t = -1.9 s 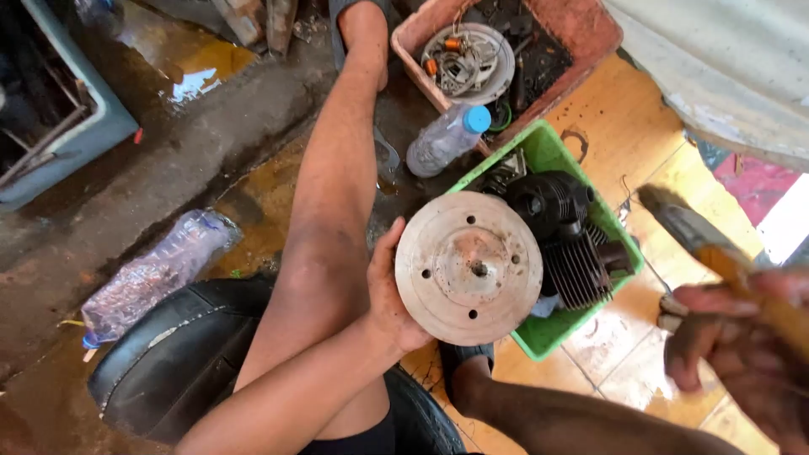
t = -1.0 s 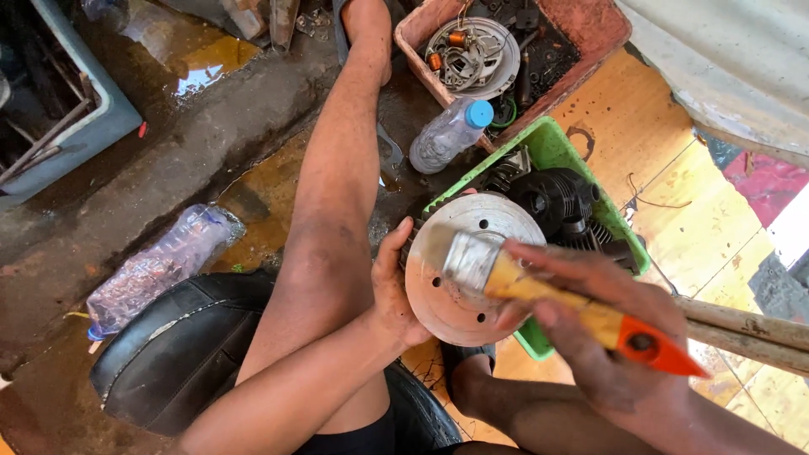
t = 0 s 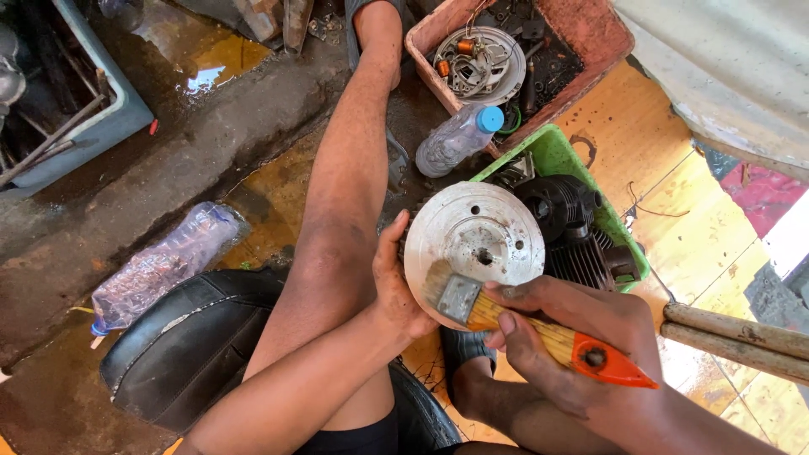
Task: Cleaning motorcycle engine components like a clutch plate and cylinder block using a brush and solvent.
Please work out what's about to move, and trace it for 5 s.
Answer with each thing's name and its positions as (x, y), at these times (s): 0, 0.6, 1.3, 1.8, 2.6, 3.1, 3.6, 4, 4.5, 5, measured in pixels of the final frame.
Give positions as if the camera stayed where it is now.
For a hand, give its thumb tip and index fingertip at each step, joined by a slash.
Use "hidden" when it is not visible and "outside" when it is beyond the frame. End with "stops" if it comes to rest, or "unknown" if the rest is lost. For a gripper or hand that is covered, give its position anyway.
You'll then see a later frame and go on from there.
round silver metal flywheel: (474, 255) (477, 259) (485, 271) (475, 262) (474, 266) (462, 254) (468, 258) (466, 263) (495, 315) (520, 370)
paintbrush with orange-tipped wooden handle: (537, 331) (635, 314) (573, 300) (567, 308) (637, 322) (598, 391) (544, 349) (617, 352) (602, 393) outside
left hand: (402, 215)/(472, 211) (408, 216)/(471, 188) (414, 231)/(474, 197) (408, 211)/(470, 212) (412, 217)/(473, 204) (394, 214)/(445, 205) (403, 218)/(463, 191) (400, 218)/(455, 215) (433, 260)/(498, 264) (456, 308)/(524, 314)
right hand: (501, 324)/(491, 298) (612, 300)/(590, 260) (563, 287)/(545, 308) (577, 340)/(521, 288) (629, 320)/(571, 292) (595, 428)/(511, 372) (522, 373)/(495, 333) (593, 384)/(554, 328) (604, 418)/(556, 359) outside/(584, 424)

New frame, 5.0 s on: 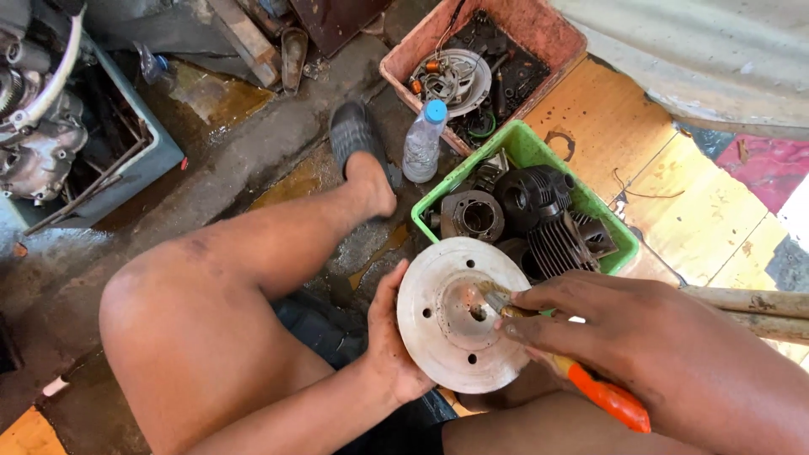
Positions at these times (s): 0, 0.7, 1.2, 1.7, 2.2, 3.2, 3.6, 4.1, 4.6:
round silver metal flywheel: (466, 315) (456, 289) (450, 264) (438, 260) (433, 261) (438, 280) (435, 283) (427, 272) (433, 272)
paintbrush with orange-tipped wooden handle: (556, 358) (568, 296) (437, 302) (434, 281) (426, 278) (422, 328) (471, 251) (419, 276) (446, 264)
left hand: (404, 262)/(468, 267) (393, 240)/(447, 239) (395, 223)/(447, 210) (381, 234)/(431, 230) (387, 225)/(438, 223) (381, 247)/(429, 246) (381, 243)/(429, 242) (376, 234)/(424, 236) (387, 236)/(432, 235)
right hand: (561, 369)/(495, 332) (508, 304)/(515, 260) (416, 304)/(405, 283) (409, 290)/(403, 274) (406, 277)/(408, 259) (406, 346)/(400, 304) (442, 251)/(439, 245) (396, 278)/(390, 265) (429, 262)/(426, 247)

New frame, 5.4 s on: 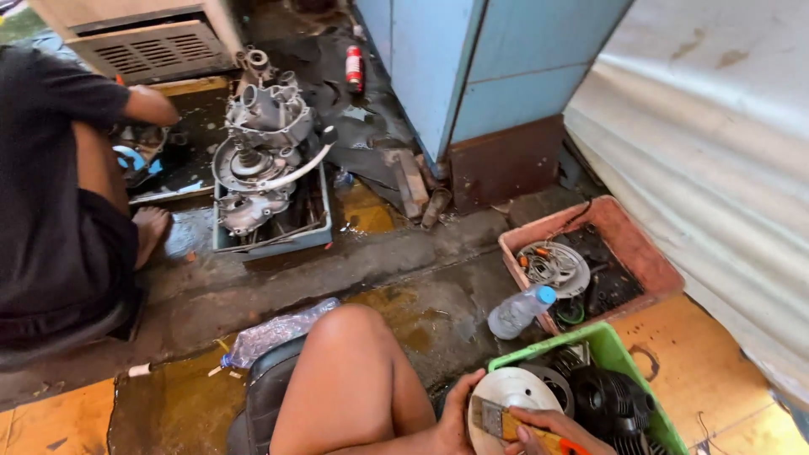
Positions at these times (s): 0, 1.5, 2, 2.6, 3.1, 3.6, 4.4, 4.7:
round silver metal flywheel: (516, 417) (527, 449) (514, 439) (494, 403) (511, 414) (489, 399) (494, 401) (494, 403)
paintbrush with orange-tipped wooden handle: (531, 434) outside outside (541, 406) (548, 433) (547, 408) (528, 400) (536, 394)
left hand: (483, 369)/(538, 398) (548, 430)/outside (514, 400)/(562, 438) (460, 353)/(505, 365) (469, 358)/(513, 371) (445, 350)/(494, 358) (448, 353)/(496, 362) (453, 354)/(500, 364)
right hand: (522, 428)/(512, 407) outside (543, 448)/(537, 429) (524, 407)/(519, 397) (520, 437)/(513, 420) (522, 408)/(515, 389) (499, 406)/(492, 388) (510, 399)/(504, 384)

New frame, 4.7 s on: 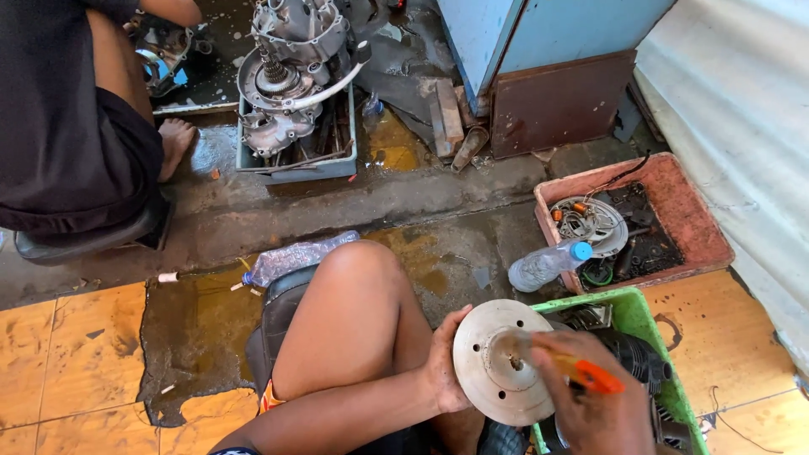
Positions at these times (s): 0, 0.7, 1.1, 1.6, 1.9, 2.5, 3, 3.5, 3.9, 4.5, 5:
round silver metal flywheel: (508, 361) (515, 366) (526, 380) (538, 397) (562, 397) (555, 398) (530, 421) (552, 416) (546, 394) (528, 372) (531, 387)
paintbrush with orange-tipped wooden handle: (559, 361) (566, 380) (593, 405) (613, 450) (653, 447) (637, 432) outside outside outside (624, 443) (609, 409)
left hand: (472, 308)/(519, 324) (474, 309)/(522, 325) (493, 318)/(541, 339) (527, 338)/(568, 374) (547, 333)/(583, 366) (538, 332)/(569, 362) (521, 348)/(553, 386) (536, 342)/(573, 383) (535, 330)/(570, 365) (511, 325)/(546, 355) (509, 325)/(536, 349)
right hand: (530, 363)/(525, 347) (534, 376)/(526, 363) (566, 398)/(557, 380) (585, 437)/(586, 408) (629, 426)/(641, 417) (619, 421)/(618, 418) outside outside outside/(606, 436) (600, 423)/(601, 403) (585, 391)/(586, 382)

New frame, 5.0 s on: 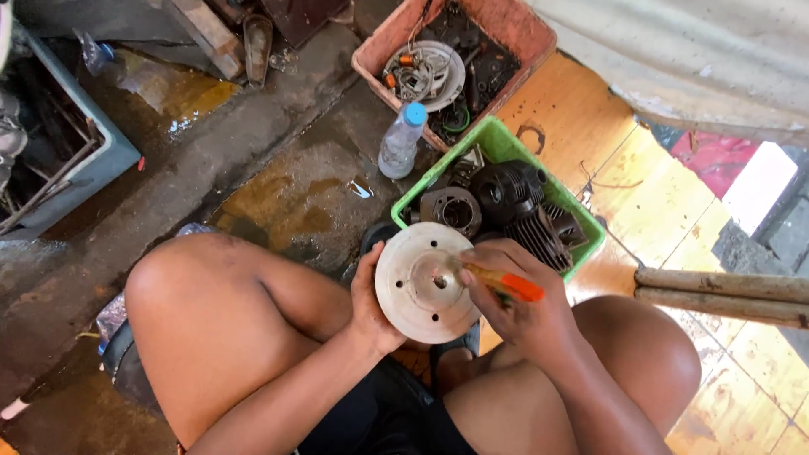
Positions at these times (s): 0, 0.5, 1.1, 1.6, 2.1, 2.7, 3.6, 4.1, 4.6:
paintbrush with orange-tipped wooden handle: (490, 277) (471, 277) (491, 272) (482, 287) (505, 284) (519, 282) (458, 302) (439, 312) (455, 289)
left hand: (382, 240)/(421, 243) (391, 245)/(409, 243) (389, 241)/(425, 246) (387, 246)/(433, 248) (387, 245)/(433, 245) (382, 238)/(420, 240) (397, 253)/(422, 258) (394, 251)/(427, 258) (391, 250)/(429, 260)
right hand: (465, 272)/(461, 264) (446, 281)/(444, 270) (471, 275)/(469, 266) (464, 302)/(462, 302) (486, 291)/(468, 273) (479, 291)/(474, 282) (428, 286)/(426, 270) (405, 302)/(395, 290) (417, 287)/(399, 271)

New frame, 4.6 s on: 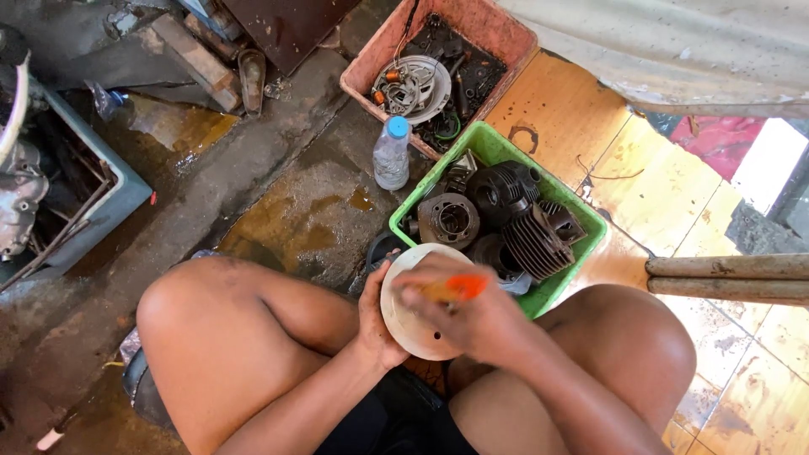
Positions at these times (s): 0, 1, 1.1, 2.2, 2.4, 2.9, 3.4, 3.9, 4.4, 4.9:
round silver metal flywheel: (432, 302) (438, 308) (427, 304) (433, 306) (437, 301) (432, 300) (459, 341) (442, 343) (439, 333) (443, 331)
paintbrush with orange-tipped wooden handle: (440, 292) (425, 322) (455, 314) (444, 306) (486, 281) (455, 299) (546, 336) (487, 365) (492, 338) (507, 315)
left hand: (387, 261)/(426, 268) (393, 269)/(431, 280) (393, 270)/(430, 282) (389, 270)/(414, 268) (384, 261)/(414, 262) (382, 261)/(431, 263) (397, 297)/(462, 280) (394, 299)/(455, 292) (391, 296)/(447, 289) (394, 295)/(447, 290)
right hand: (404, 293)/(385, 279) (405, 322)/(390, 309) (423, 327)/(413, 327) (413, 317)/(401, 319) (457, 281)/(449, 280) (430, 295)/(426, 283) (498, 329)/(487, 306) (462, 366)/(453, 347) (470, 327)/(466, 284) (495, 292)/(486, 284)

